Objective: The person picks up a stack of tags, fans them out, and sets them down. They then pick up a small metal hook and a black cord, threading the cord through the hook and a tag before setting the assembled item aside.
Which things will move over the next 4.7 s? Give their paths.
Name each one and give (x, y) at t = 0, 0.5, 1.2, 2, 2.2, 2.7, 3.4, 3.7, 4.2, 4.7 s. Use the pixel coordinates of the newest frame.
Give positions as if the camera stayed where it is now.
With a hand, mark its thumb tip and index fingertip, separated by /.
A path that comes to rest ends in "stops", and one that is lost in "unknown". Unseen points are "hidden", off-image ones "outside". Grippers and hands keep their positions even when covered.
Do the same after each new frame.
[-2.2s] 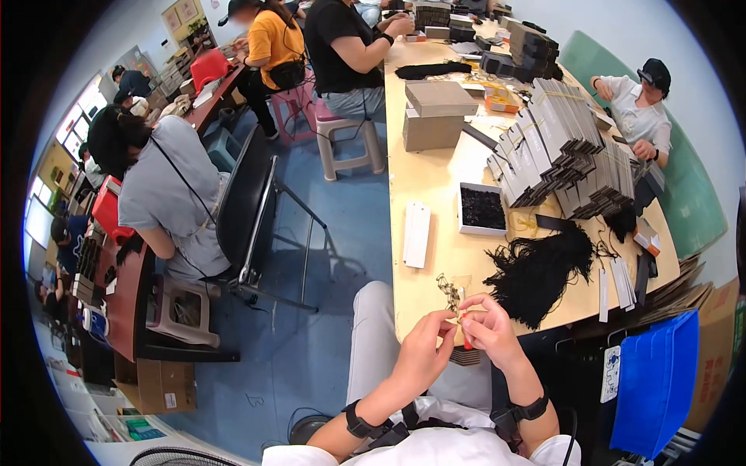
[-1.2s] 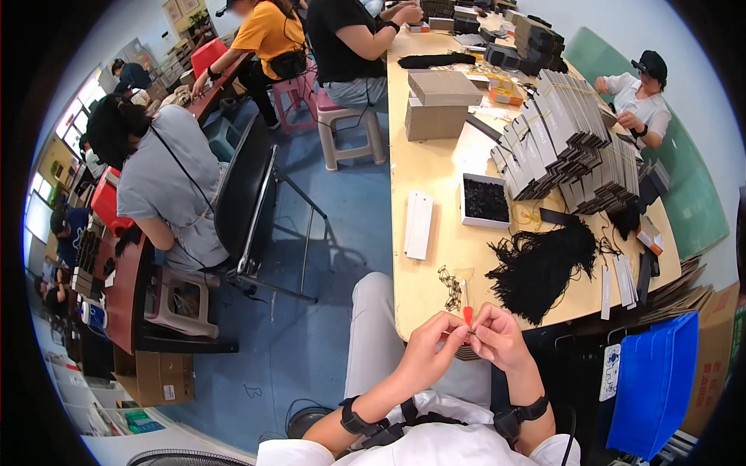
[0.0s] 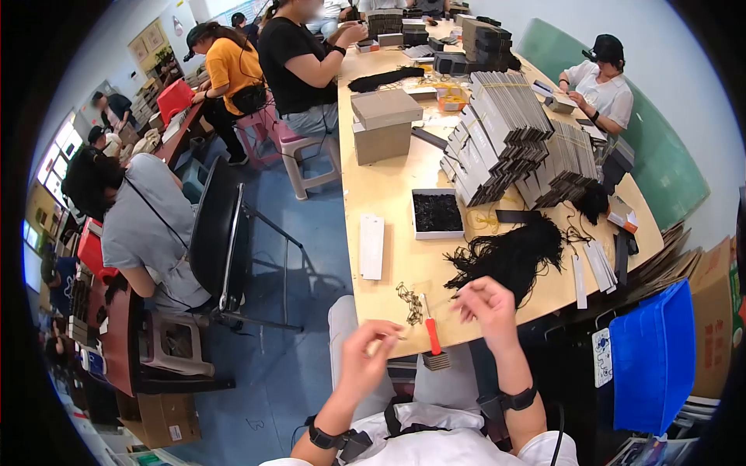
black cord with metal hook: (441, 306) (429, 334) (434, 350) (432, 356) (432, 361) (426, 362) (432, 350) (430, 334) (418, 329) (426, 344)
left hand: (393, 336)/(395, 336) (419, 340)/(421, 339) (422, 357)/(425, 356) (422, 358)/(427, 354) (429, 361)/(429, 362) (424, 365)/(421, 365) (426, 352)/(427, 355) (419, 338)/(416, 341) (405, 329)/(409, 335) (427, 347)/(428, 343)
right hand: (465, 291)/(461, 292) (437, 334)/(439, 330) (442, 367)/(435, 356) (425, 368)/(441, 354) (425, 371)/(438, 358) (430, 365)/(427, 358) (434, 350)/(437, 348) (442, 327)/(445, 326) (433, 325)/(437, 324) (433, 338)/(438, 335)

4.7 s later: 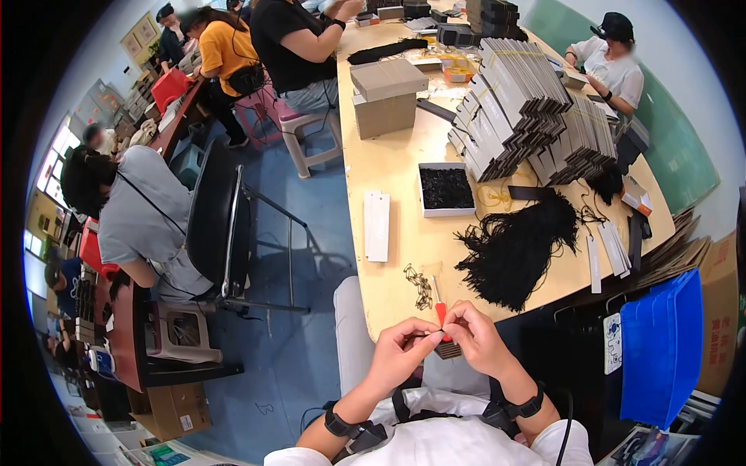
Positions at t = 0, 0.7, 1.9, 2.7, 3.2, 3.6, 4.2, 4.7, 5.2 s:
black cord with metal hook: (436, 333) (431, 343) (429, 342) (426, 329) (425, 322) stops
left hand: (437, 336)/(438, 331) (430, 346)/(433, 344) (430, 343)/(431, 339) (427, 333)/(429, 327) (423, 322)/(420, 317) (426, 323)/(425, 320) stops
right hand: (444, 327)/(449, 323) (438, 340)/(446, 333) (441, 334)/(444, 335) (438, 336)/(438, 327) (437, 323)/(438, 318) (438, 322)/(439, 319) (438, 326)/(440, 320) stops

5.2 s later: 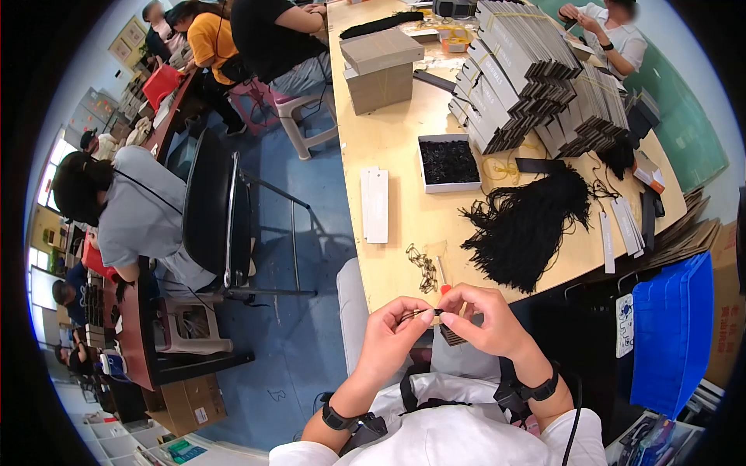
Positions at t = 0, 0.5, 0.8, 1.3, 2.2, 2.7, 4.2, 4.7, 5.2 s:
black cord with metal hook: (434, 311) (434, 311) (433, 308) (430, 308) (435, 324) (429, 337) (470, 343) (469, 354) (471, 358)
left hand: (432, 313)/(431, 310) (429, 311)/(434, 312) (426, 311)/(430, 309) (425, 309)/(426, 304) (428, 319)/(423, 309) (397, 336)/(405, 328) (449, 351)/(458, 349) (450, 353)/(454, 349) (456, 358)/(456, 356)
right hand: (445, 317)/(444, 310) (442, 315)/(444, 309) (443, 313)/(445, 306) (445, 313)/(449, 308) (451, 324)/(452, 319) (458, 340)/(454, 331) (482, 343)/(481, 342) (483, 359)/(480, 358) (482, 367)/(479, 365)

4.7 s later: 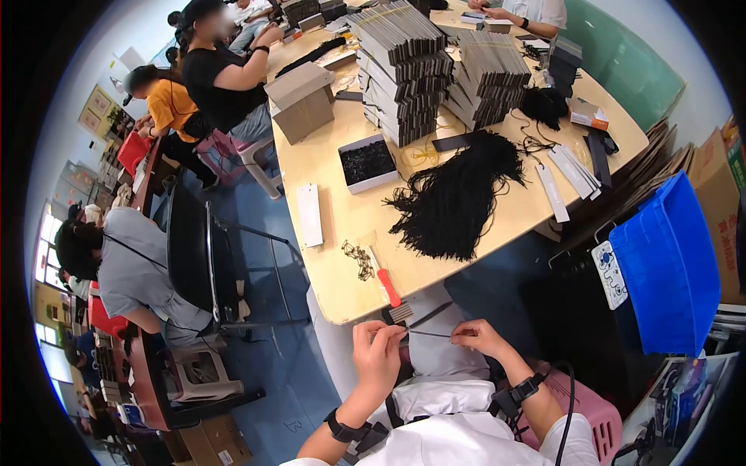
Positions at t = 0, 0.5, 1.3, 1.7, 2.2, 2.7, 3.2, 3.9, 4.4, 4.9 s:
black cord with metal hook: (429, 334) (432, 338) (430, 354) (420, 332) (407, 304) (534, 149) (527, 154) hidden hidden hidden
white paper tag: hidden hidden hidden hidden (456, 321) (554, 178) (543, 182) hidden hidden hidden
black cord: hidden hidden hidden hidden hidden hidden hidden hidden (400, 242) (381, 257)
left hand: (398, 332)/(397, 327) (407, 337)/(405, 334) (427, 361)/(424, 357) (438, 368)/(429, 362) (369, 290)/(364, 288) (362, 273)/(359, 256) (350, 282)/(348, 273) (357, 277)/(350, 274) (349, 273)/(344, 275) (353, 271)/(347, 266)
right hand: (453, 340)/(451, 341) (453, 348)/(452, 348) (432, 352)/(433, 349) (421, 387)/(414, 350) (457, 339)/(458, 332) (559, 182)/(567, 178) (549, 192)/(561, 187) (448, 233)/(445, 223) (406, 240)/(403, 237) (389, 264)/(382, 254)

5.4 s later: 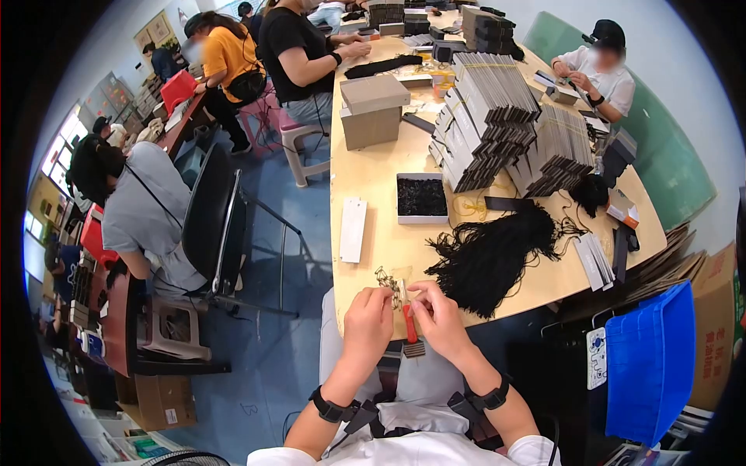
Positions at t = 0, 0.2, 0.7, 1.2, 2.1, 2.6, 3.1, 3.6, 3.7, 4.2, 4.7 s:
black cord: (413, 291) (412, 294) (409, 296) (408, 303) (408, 325) (401, 319) (427, 320) (429, 349) (430, 360) (431, 363) (421, 358)
small metal hook: (392, 292) (395, 293) (402, 299) (404, 305) (405, 324) (393, 315) hidden hidden hidden hidden hidden
left hand: (387, 299)/(386, 291) (388, 298)/(391, 291) (397, 304)/(396, 294) (400, 311)/(396, 300) (401, 322)/(400, 323) (386, 316)/(385, 315) (414, 334)/(418, 333) (415, 334)/(417, 335) (417, 340)/(419, 340) (429, 363)/(430, 358) (421, 346)/(422, 345)
right hand: (416, 304)/(412, 290) (417, 303)/(412, 291) (414, 303)/(412, 291) (413, 305)/(413, 296) (415, 326)/(415, 321) (416, 327)/(416, 320) (435, 307)/(436, 308) (440, 357)/(443, 355) (440, 376)/(442, 373) (436, 349)/(433, 345) (422, 350)/(429, 347)

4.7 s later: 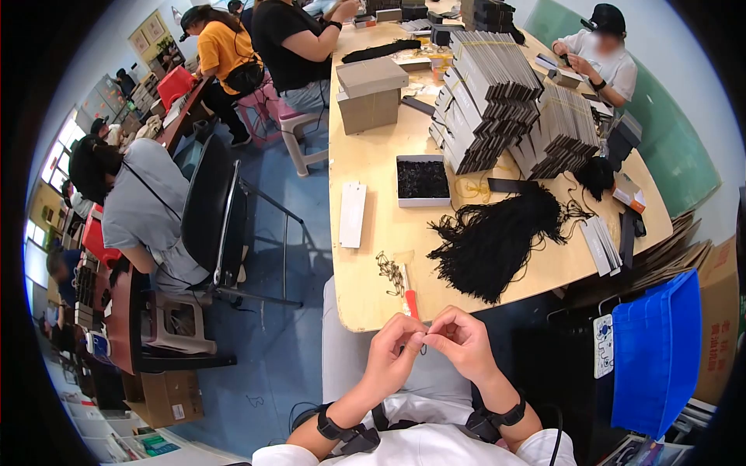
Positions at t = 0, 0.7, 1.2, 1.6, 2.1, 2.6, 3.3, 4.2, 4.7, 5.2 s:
black cord: (424, 346) (425, 348) (430, 347) (435, 333) (465, 337) (447, 348) (423, 349) (419, 361) (419, 351) (417, 346)
left hand: (424, 334)/(425, 332) (429, 350)/(425, 350) (425, 343)/(425, 348) (421, 333)/(418, 337) (452, 342)/(450, 342) (431, 352)/(431, 355) (418, 354)/(422, 348) (414, 359)/(419, 361) (420, 354)/(418, 351) (416, 350)/(416, 345)
right hand: (425, 337)/(432, 334) (432, 349)/(428, 341) (433, 342)/(433, 340) (444, 326)/(446, 325) (476, 330)/(478, 328) (460, 344)/(462, 341) (432, 354)/(436, 349) (427, 359)/(431, 352) (428, 351)/(435, 343) (429, 352)/(429, 343)

